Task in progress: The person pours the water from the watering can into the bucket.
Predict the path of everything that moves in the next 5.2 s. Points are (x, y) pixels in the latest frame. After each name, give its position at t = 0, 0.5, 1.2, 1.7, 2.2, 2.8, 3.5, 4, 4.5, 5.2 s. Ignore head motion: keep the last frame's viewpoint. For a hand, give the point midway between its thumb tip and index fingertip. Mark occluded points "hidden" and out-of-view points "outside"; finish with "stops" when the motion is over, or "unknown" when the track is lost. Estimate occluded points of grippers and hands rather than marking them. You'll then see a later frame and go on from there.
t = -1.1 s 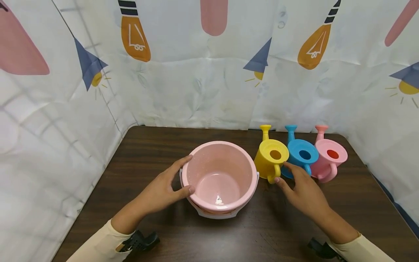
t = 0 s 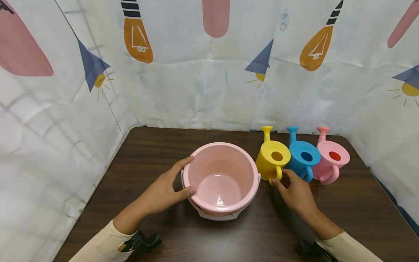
yellow watering can: (272, 159) (272, 159) (268, 162) (269, 159) (275, 153) (284, 152) (283, 157) (278, 160) (273, 160) (270, 159)
right hand: (273, 178) (273, 178) (279, 175) (285, 170) (295, 162) (311, 159) (312, 159) (308, 159) (300, 154) (293, 146)

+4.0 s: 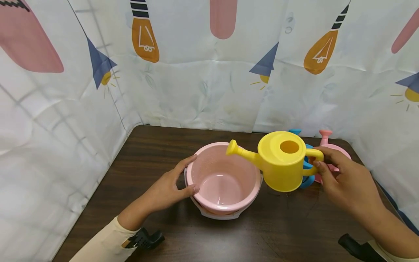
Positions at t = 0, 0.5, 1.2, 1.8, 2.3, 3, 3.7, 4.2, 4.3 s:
yellow watering can: (282, 160) (277, 161) (274, 159) (271, 159) stops
right hand: (310, 161) (303, 156) (296, 147) (289, 142) stops

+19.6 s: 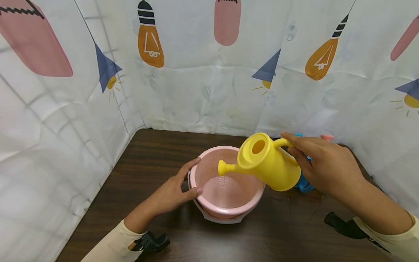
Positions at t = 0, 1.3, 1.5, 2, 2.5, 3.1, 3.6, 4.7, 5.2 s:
right hand: (282, 144) (281, 144) (281, 144) (281, 143) (280, 144) (278, 144) (277, 143) (274, 141) (272, 141)

